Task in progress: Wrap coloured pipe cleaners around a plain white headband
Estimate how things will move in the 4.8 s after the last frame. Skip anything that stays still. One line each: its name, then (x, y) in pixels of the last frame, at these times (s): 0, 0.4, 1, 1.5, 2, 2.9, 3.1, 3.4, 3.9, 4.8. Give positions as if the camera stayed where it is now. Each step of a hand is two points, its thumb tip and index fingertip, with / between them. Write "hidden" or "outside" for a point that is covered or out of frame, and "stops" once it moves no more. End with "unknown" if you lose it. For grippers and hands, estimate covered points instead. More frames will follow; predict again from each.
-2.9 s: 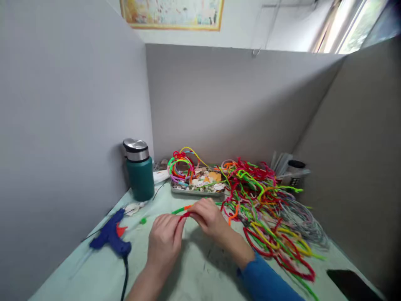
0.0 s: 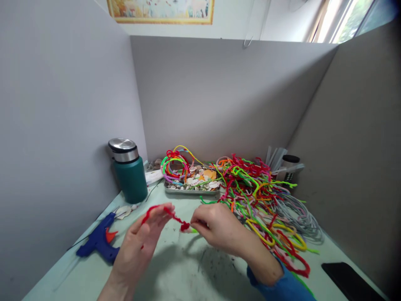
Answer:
multicoloured wrapped headband: (195, 231) (194, 235) (192, 231) (196, 234) (201, 231) (197, 217) (201, 214) (213, 219) (199, 242) (215, 260)
red pipe cleaner: (169, 212) (169, 203) (181, 220) (184, 220) (186, 218) (181, 217) (183, 219) (168, 216) (166, 204) (181, 213)
left hand: (149, 224)/(161, 212) (181, 229)/(188, 221) (184, 228)/(185, 235) (180, 224)/(182, 230) (184, 230)/(187, 236) (175, 221)/(177, 222) (175, 226)/(178, 228) (162, 213)/(160, 215) (158, 213)/(156, 210) (178, 226)/(182, 225)
right hand: (196, 223)/(195, 228) (192, 227)/(192, 231) (192, 220)/(192, 223) (194, 216)/(194, 220) (199, 215)/(198, 219) (202, 212)/(202, 218) (205, 209)/(207, 214) (216, 207)/(216, 213) (189, 247)/(190, 245) (199, 207)/(201, 211)

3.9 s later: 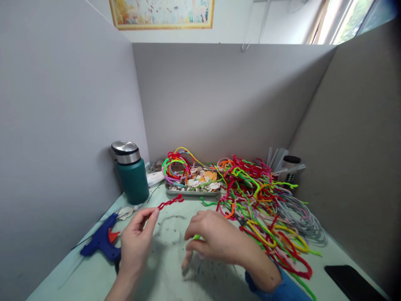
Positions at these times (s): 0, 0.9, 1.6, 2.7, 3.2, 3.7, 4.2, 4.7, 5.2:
multicoloured wrapped headband: (196, 240) (205, 258) stops
red pipe cleaner: (165, 204) (180, 213) (189, 216) (169, 228) (168, 232) (169, 236) (168, 235) (172, 227) (166, 231)
left hand: (158, 213)/(156, 210) (177, 226)/(181, 225) (180, 229)/(184, 225) (179, 223)/(182, 223) (180, 226)/(184, 227) (180, 227)/(185, 226) (180, 225)/(184, 228) (179, 226)/(182, 220) (179, 224)/(180, 232)
right hand: (187, 247)/(188, 245) (197, 207)/(200, 211) (209, 190)/(213, 195) (187, 214)/(182, 212) (185, 222)/(182, 224) (188, 221)/(191, 226) (185, 221)/(184, 224) (184, 214)/(186, 218) (186, 220)/(184, 221)

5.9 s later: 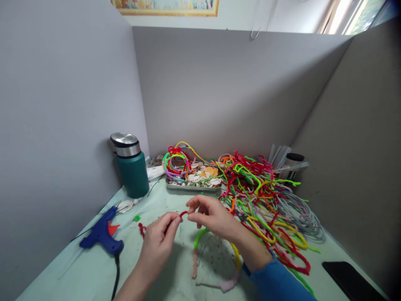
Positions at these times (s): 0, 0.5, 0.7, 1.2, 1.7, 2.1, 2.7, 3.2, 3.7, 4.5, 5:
multicoloured wrapped headband: (216, 253) (216, 253) (216, 253) (216, 253) (216, 253) (216, 253) (216, 253) (216, 253) (216, 253) (166, 227) (152, 214)
red pipe cleaner: (169, 226) (149, 224) (145, 226) (145, 235) (182, 213) (182, 216) (180, 213) (183, 215) (205, 191) (231, 178) (226, 185)
left hand: (181, 219)/(182, 224) (182, 222)/(182, 231) (183, 224)/(186, 225) (182, 215)/(180, 229) (182, 220)/(186, 219) (182, 222)/(187, 219) (180, 216)/(183, 220) (182, 220)/(186, 221) (179, 221)/(180, 207) (140, 219)/(144, 223) (136, 215)/(141, 215)
right hand: (189, 217)/(187, 210) (183, 216)/(189, 219) (186, 213)/(194, 216) (183, 211)/(188, 214) (195, 197)/(200, 203) (186, 204)/(190, 215) (192, 198)/(194, 205) (188, 202)/(187, 213) (210, 183)/(205, 187) (246, 170)/(238, 171) (239, 172)/(232, 176)

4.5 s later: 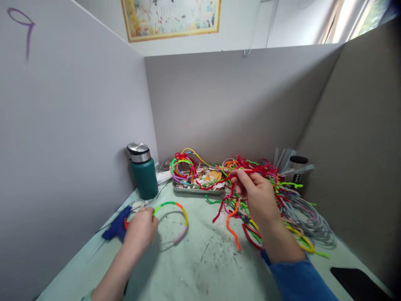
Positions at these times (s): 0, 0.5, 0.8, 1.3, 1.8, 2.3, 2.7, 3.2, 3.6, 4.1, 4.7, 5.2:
multicoloured wrapped headband: (170, 219) (160, 209) stops
red pipe cleaner: (226, 179) (221, 185) (223, 183) (225, 183) (220, 189) (216, 189) (211, 185) (218, 186) (218, 188) (219, 191) stops
left hand: (150, 216)/(153, 220) (147, 213)/(151, 213) (145, 215)/(150, 216) (174, 200)/(175, 201) (179, 184)/(180, 182) (204, 208)/(208, 210) (203, 206)/(203, 218) (208, 210)/(211, 217) (206, 208)/(208, 215) (202, 211)/(204, 217) (201, 211)/(202, 213) (199, 209)/(201, 214)
right hand: (238, 171)/(232, 173) (232, 173)/(227, 177) (232, 173)/(227, 177) (236, 171)/(229, 176) (226, 176)/(223, 186) (220, 177)/(216, 185) (200, 198)/(202, 209) (210, 187)/(211, 198) (215, 184)/(214, 194) (207, 194)/(210, 202) (206, 196)/(208, 202) (206, 194)/(207, 200)

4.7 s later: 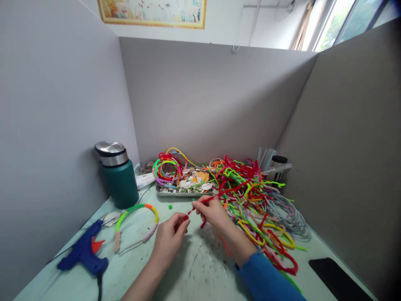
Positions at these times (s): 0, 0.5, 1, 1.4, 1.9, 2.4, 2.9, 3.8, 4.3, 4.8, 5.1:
red pipe cleaner: (209, 200) (209, 199) (208, 194) (206, 195) (204, 190) (206, 192) (198, 194) (201, 196) (201, 196) (199, 197) (197, 206)
left hand: (189, 220)/(190, 222) (187, 218)/(188, 223) (191, 224)/(192, 236) (191, 224)/(192, 235) (188, 221)/(189, 232) (187, 220)/(190, 236) (187, 220)/(189, 217) (190, 221)/(190, 229) (192, 225)/(193, 229) (189, 222)/(187, 230) (194, 225)/(190, 232)
right hand: (194, 202)/(196, 208) (194, 200)/(195, 206) (193, 199)/(195, 209) (193, 198)/(195, 207) (193, 199)/(193, 209) (201, 191)/(198, 202) (189, 203)/(185, 211) (194, 197)/(192, 207) (194, 198)/(194, 209) (192, 198)/(190, 210) (196, 194)/(194, 204)

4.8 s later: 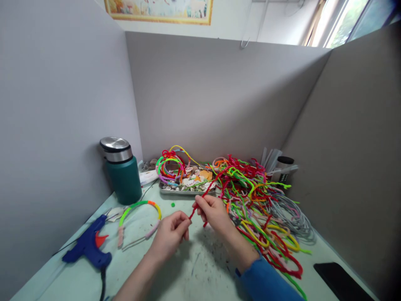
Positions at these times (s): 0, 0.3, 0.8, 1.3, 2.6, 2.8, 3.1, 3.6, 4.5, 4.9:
red pipe cleaner: (203, 196) (200, 204) (196, 205) (193, 208) (192, 217) (193, 220) (187, 237) (182, 238) (187, 254) (172, 257)
left hand: (192, 220)/(190, 228) (197, 223)/(193, 230) (191, 214)/(189, 221) (191, 214)/(189, 224) (194, 219)/(196, 225) (195, 224)/(199, 224) (195, 217)/(200, 224) (194, 216)/(195, 226) (193, 214)/(193, 223) (192, 215)/(190, 220)
right hand: (196, 196)/(194, 208) (200, 192)/(197, 202) (198, 195)/(195, 203) (193, 199)/(192, 209) (195, 198)/(193, 207) (195, 198)/(194, 209) (190, 205)/(189, 215) (190, 203)/(188, 212) (190, 204)/(183, 210) (189, 207)/(191, 213)

